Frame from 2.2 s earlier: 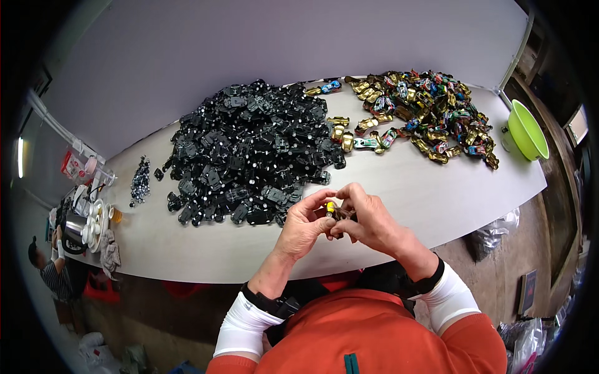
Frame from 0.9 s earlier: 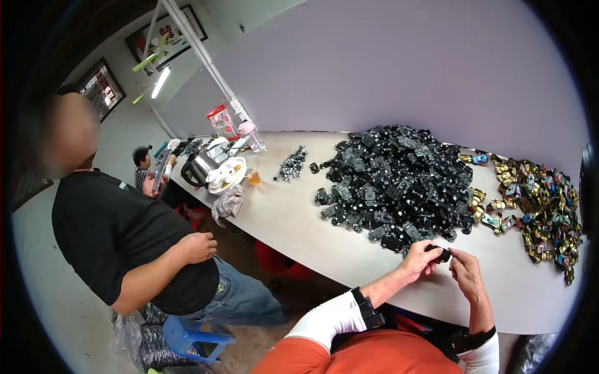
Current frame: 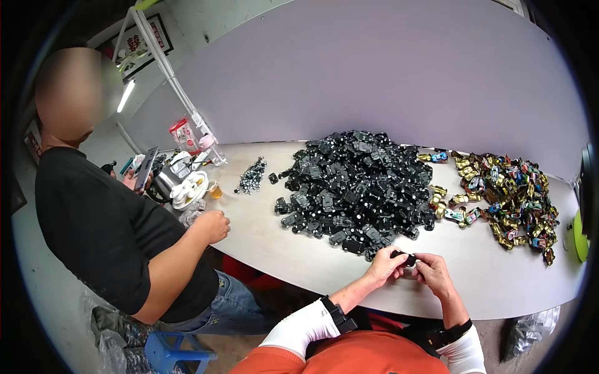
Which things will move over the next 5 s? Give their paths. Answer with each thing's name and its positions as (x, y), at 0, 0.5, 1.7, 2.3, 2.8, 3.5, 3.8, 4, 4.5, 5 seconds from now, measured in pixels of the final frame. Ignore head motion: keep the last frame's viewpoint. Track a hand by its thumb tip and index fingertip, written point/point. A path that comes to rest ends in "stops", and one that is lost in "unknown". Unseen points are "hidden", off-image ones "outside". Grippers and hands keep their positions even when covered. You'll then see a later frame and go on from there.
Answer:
right hand: (417, 263)/(410, 257) (416, 260)/(409, 255) (410, 261)/(404, 258) (406, 260)/(400, 258) (436, 245)/(437, 237) (500, 157)/(498, 154) (502, 170)/(500, 167) (503, 180)/(498, 175) (506, 177)/(501, 171) (520, 173)/(516, 171)

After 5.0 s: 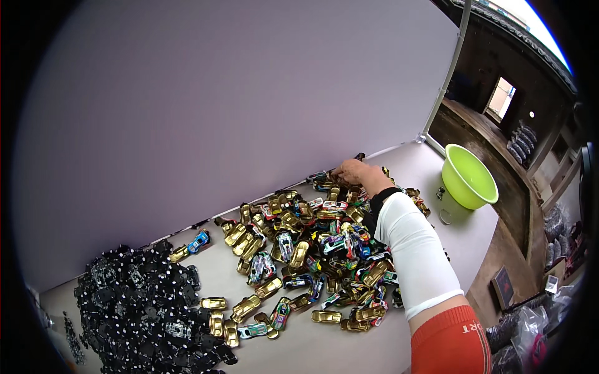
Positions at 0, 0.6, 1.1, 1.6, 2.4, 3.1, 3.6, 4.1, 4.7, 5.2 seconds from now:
right hand: (341, 176)/(335, 174) (361, 195)/(356, 194) (359, 187)/(350, 182) (364, 192)/(350, 195) (349, 196)/(340, 191) (346, 195)/(344, 191) (349, 211)/(350, 204) (343, 227)/(342, 217) (332, 186)/(318, 174) (325, 185)/(318, 179)

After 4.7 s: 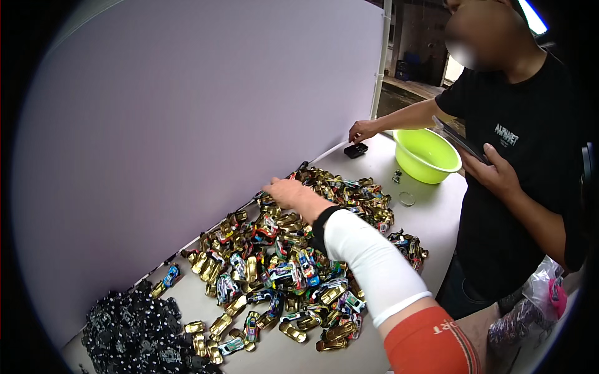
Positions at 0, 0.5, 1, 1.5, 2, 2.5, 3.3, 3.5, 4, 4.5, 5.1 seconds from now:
right hand: (282, 199)/(267, 190) (275, 199)/(268, 195) (295, 214)/(286, 208) (278, 291)/(271, 286) outside outside outside outside outside outside outside

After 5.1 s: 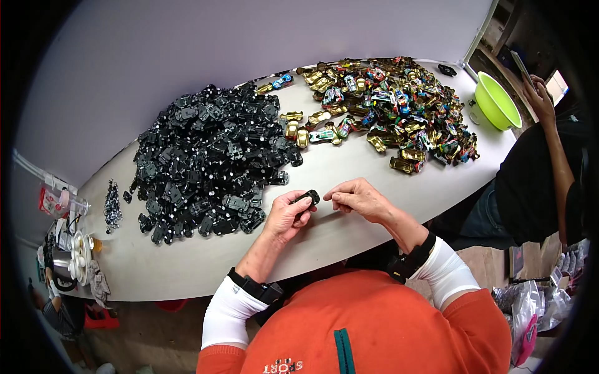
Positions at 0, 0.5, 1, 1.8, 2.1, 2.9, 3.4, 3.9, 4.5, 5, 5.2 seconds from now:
toy car with yellow-gold body and black underside: (308, 198) (314, 202) (310, 200) (289, 194) (302, 211) (306, 212) (292, 248) hidden hidden hidden hidden
left hand: (309, 199)/(311, 197) (318, 203)/(319, 199) (314, 201)/(316, 198) (289, 187)/(294, 185) (301, 206)/(306, 205) (305, 205)/(309, 207) (298, 243)/(299, 242) (297, 283)/(295, 275) (277, 280)/(277, 269) (280, 253)/(282, 242) (284, 250)/(287, 238)
right hand: (334, 195)/(328, 201) (329, 201)/(327, 205) (330, 195)/(326, 199) (318, 197)/(311, 199) (317, 204)/(312, 204) (316, 207)/(313, 207) (329, 197)/(325, 198) (334, 191)/(331, 192) (316, 171)/(320, 166) (297, 168)/(313, 162) (299, 163)/(314, 157)

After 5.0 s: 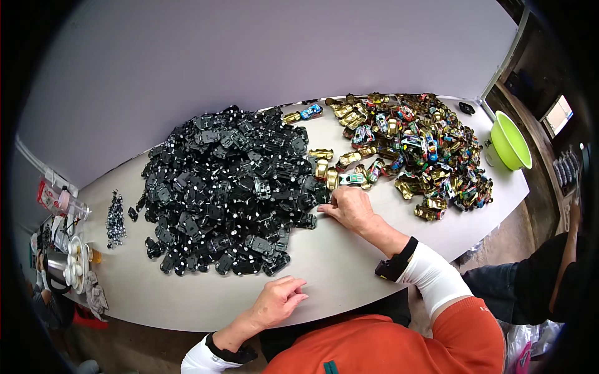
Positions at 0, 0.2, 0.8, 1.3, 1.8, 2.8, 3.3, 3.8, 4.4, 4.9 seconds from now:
black toy car chassis: (321, 194) (323, 192) (326, 220) (317, 247) (307, 263) (320, 258) (317, 258) stops
green, white and gold toy car shell: (352, 179) (352, 179) (352, 179) (352, 179) (355, 178) (358, 220) (354, 221) (355, 223) (355, 223) (350, 222)
left hand: (302, 295)/(305, 285) (307, 294)/(311, 282) (315, 241)/(318, 233) (308, 242)/(309, 237) (296, 257)/(301, 251) (309, 253)/(321, 243) (307, 256)/(318, 244) (306, 261)/(317, 245) (305, 259)/(315, 245) (307, 261)/(311, 246)
right hand: (323, 208)/(340, 203) (326, 204)/(341, 198) (335, 219)/(338, 232) (336, 222)/(338, 212) (356, 188)/(352, 173) (362, 225)/(351, 226) (357, 233)/(363, 219) (370, 215)/(371, 207) (372, 216)/(372, 209) (351, 233)/(359, 220)

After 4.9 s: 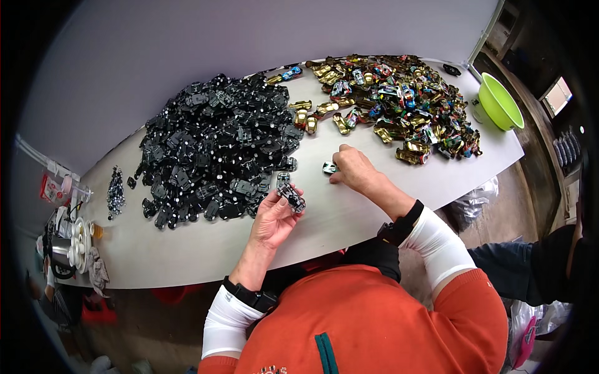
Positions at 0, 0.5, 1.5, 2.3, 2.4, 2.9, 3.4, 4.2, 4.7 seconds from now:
black toy car chassis: (291, 196) (292, 190) (302, 190) (303, 193) (302, 196) (284, 192) (292, 200) (291, 193) (292, 189)
green, white and gold toy car shell: (331, 168) (320, 185) (312, 190) (306, 193) (306, 194) hidden hidden hidden hidden
small dark screwdriver: hidden (337, 181) (331, 188) (322, 196) (322, 192) (324, 201) (322, 210) hidden hidden
left hand: (286, 199)/(290, 186) (290, 196)/(287, 178) (304, 199)/(299, 177) (307, 202)/(305, 178) (307, 198)/(306, 175) (280, 183)/(279, 184) (295, 196)/(293, 192) (295, 190)/(289, 185) (298, 185)/(292, 181)
right hand: (333, 179)/(340, 166) (320, 192)/(321, 183) (315, 198)/(320, 187) (312, 206)/(306, 186) (311, 204)/(308, 184) (317, 186)/(306, 196) (313, 197)/(308, 201) (314, 194)/(304, 194) (316, 190)/(311, 193)

